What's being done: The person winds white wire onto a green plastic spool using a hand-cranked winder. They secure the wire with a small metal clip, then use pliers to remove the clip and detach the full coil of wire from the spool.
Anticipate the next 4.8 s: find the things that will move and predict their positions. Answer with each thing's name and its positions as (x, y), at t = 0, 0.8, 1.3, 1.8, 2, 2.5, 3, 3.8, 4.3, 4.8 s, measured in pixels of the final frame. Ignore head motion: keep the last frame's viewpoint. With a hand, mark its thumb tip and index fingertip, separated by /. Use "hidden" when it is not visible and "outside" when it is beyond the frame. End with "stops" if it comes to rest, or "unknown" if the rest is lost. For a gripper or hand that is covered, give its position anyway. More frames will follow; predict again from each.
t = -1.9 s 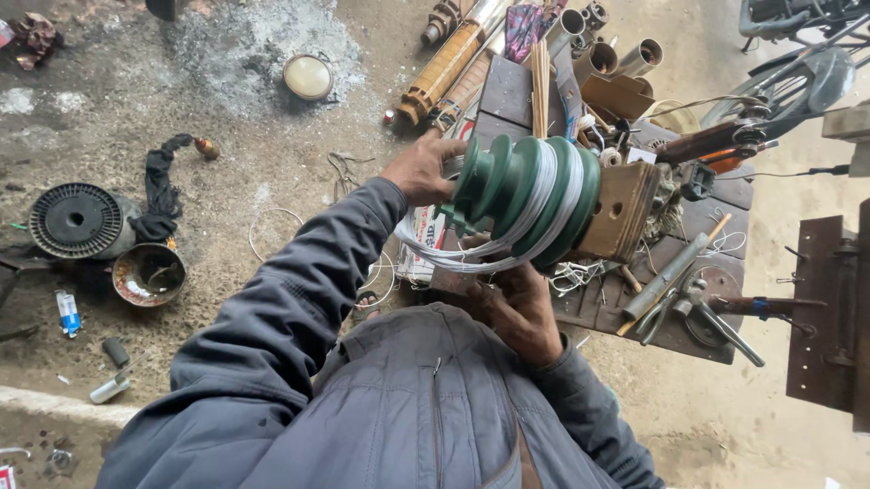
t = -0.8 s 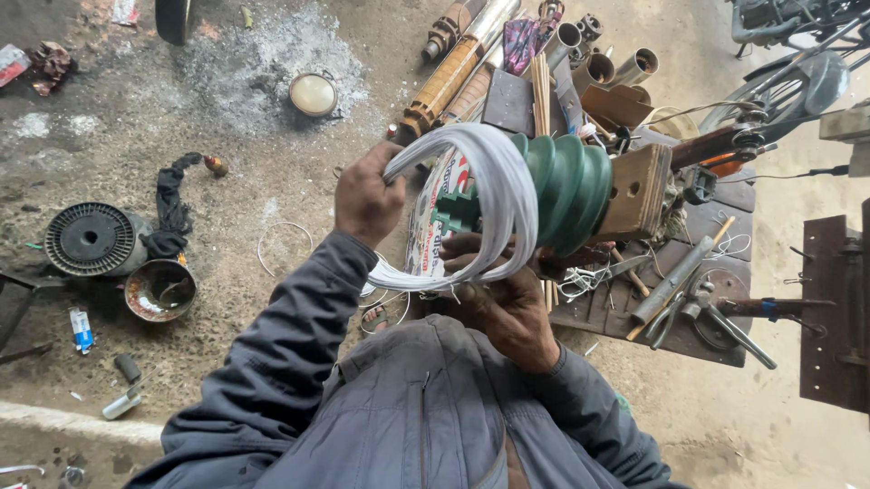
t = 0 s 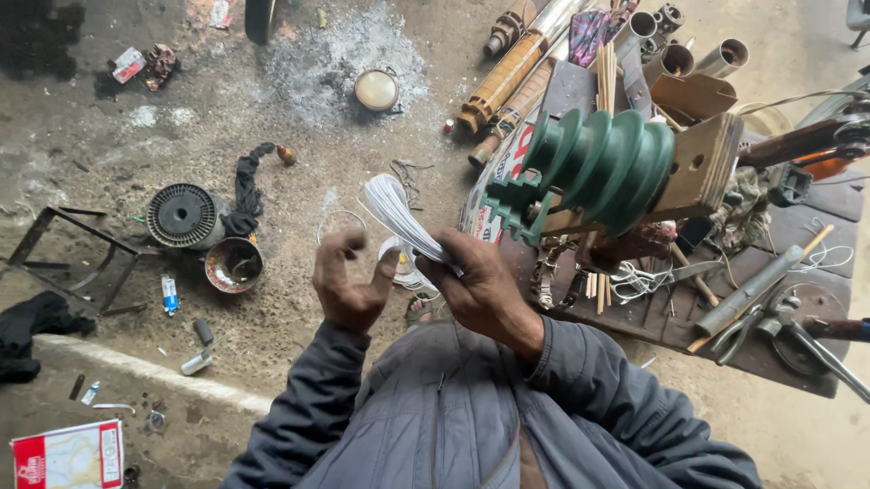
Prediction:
coil of white wire: (405, 228) (466, 312) (516, 332) (522, 334) (523, 324) (541, 318) (502, 311) (513, 304) (519, 299) (521, 300)
green stepped spool on wooden arm: (601, 166) (618, 175) (605, 156) (599, 144) (596, 144) (639, 146) (597, 139) (648, 148) (656, 145) (657, 147)
metal pliers: (735, 333) (735, 333) (735, 333) (735, 333) (746, 329) (748, 345) (753, 256) (699, 181) (687, 201) (694, 190)
left hand: (397, 248)/(373, 228) (549, 261)/(557, 199) (537, 198)/(550, 155) (535, 193)/(536, 140) (539, 188)/(537, 142) (564, 190)/(597, 174) (563, 188)/(560, 195) (621, 203)/(620, 181) (623, 207)/(618, 176) (622, 208)/(615, 174)
right hand: (418, 263)/(417, 249) (490, 374)/(496, 345) (671, 316)/(673, 322) (734, 327)/(754, 342) (738, 322)/(753, 334) (766, 326)/(757, 329) (754, 285)/(774, 251) (756, 210)/(768, 175) (727, 256)/(727, 222) (747, 219)/(759, 188)

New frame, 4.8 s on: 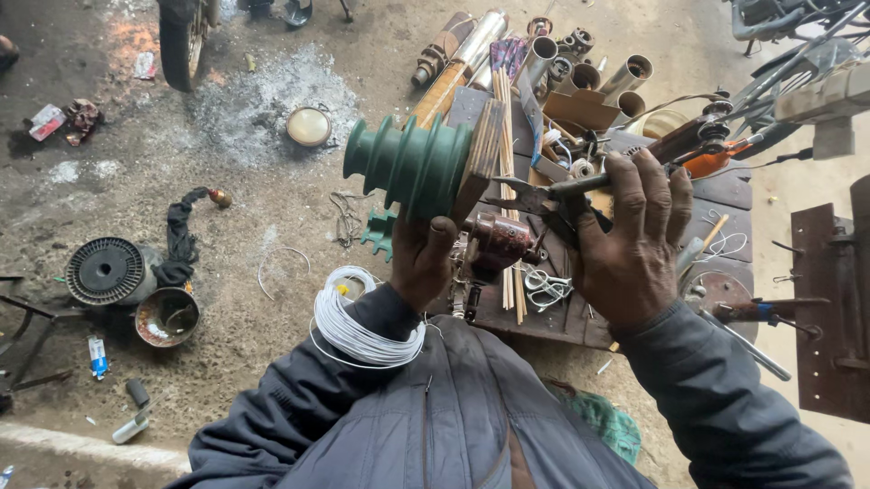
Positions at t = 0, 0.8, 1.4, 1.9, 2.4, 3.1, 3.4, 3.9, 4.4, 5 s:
coil of white wire: (364, 323) (365, 324) (364, 324) (368, 324) (350, 351) (381, 360) (392, 366) (306, 434) (241, 421) outside
green stepped spool on wooden arm: (415, 166) (413, 165) (410, 167) (405, 166) (359, 164) (348, 164) (392, 185) hidden hidden hidden
metal pliers: (546, 198) (540, 187) (537, 191) (527, 203) (643, 236) (603, 316) (596, 327) stops
left hand: (445, 223)/(449, 191) (445, 218)/(450, 186) (443, 219)/(450, 189) (432, 216)/(439, 186) (387, 228)/(382, 203) (391, 228)/(385, 208) (418, 226)/(428, 208) (307, 289)/(323, 244) (262, 395)/(290, 379) outside
right hand: (567, 222)/(572, 192) (572, 212)/(566, 171) (564, 209)/(568, 188) (555, 247)/(556, 222) (627, 265)/(640, 247) (597, 306)/(615, 303) (532, 337)/(535, 310) (362, 434)/(350, 415) (270, 454)/(250, 435) (257, 453)/(234, 438)

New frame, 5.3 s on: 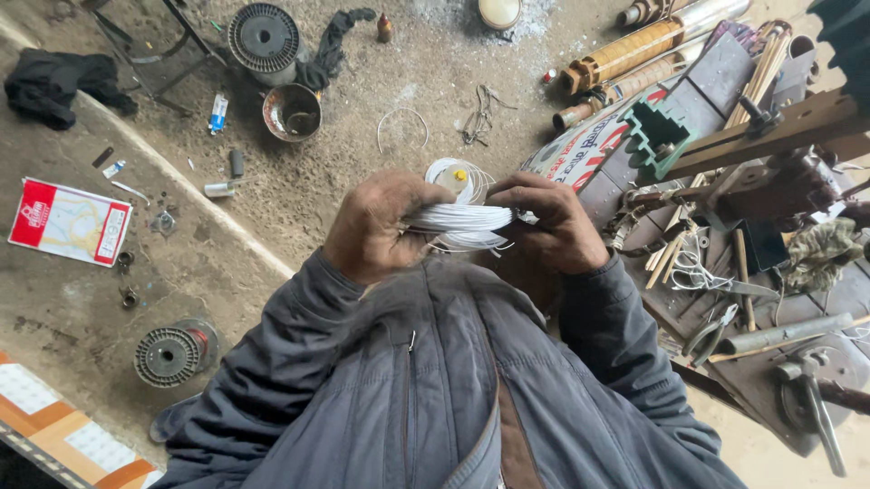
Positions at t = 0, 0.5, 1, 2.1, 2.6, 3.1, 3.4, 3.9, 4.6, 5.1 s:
coil of white wire: (459, 223) (485, 156) (408, 41) outside outside outside outside outside outside outside
left hand: (447, 232)/(451, 194) (472, 158)/(467, 129) outside outside outside outside outside outside outside outside
right hand: (502, 235)/(487, 209) (514, 171)/(546, 88) (456, 84)/(468, 56) outside outside (673, 12)/(684, 22) (661, 17)/(676, 42) outside outside outside

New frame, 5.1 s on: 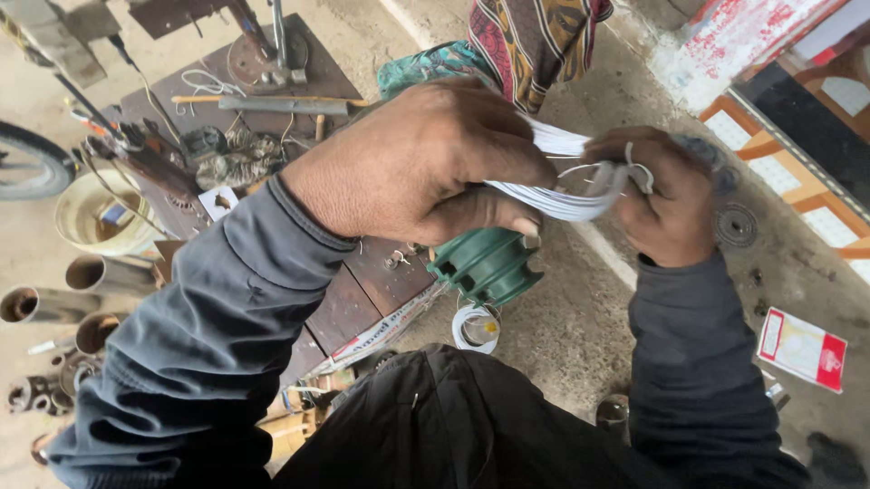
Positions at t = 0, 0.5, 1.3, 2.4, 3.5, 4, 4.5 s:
coil of white wire: (564, 177) (483, 148) (518, 150) (519, 154) (514, 146) (491, 122) (492, 137)
left hand: (531, 239)/(556, 190) (485, 167)/(470, 129) (525, 155)/(503, 129) (517, 141)/(493, 138) (536, 147)/(510, 128) (506, 160)/(485, 117) (507, 169)/(485, 130)
right hand: (611, 167)/(601, 153) (520, 175)/(530, 152) (531, 180)/(543, 145) (564, 192)/(570, 138) (530, 174)/(540, 148) (508, 153)/(529, 106) (522, 163)/(545, 128)

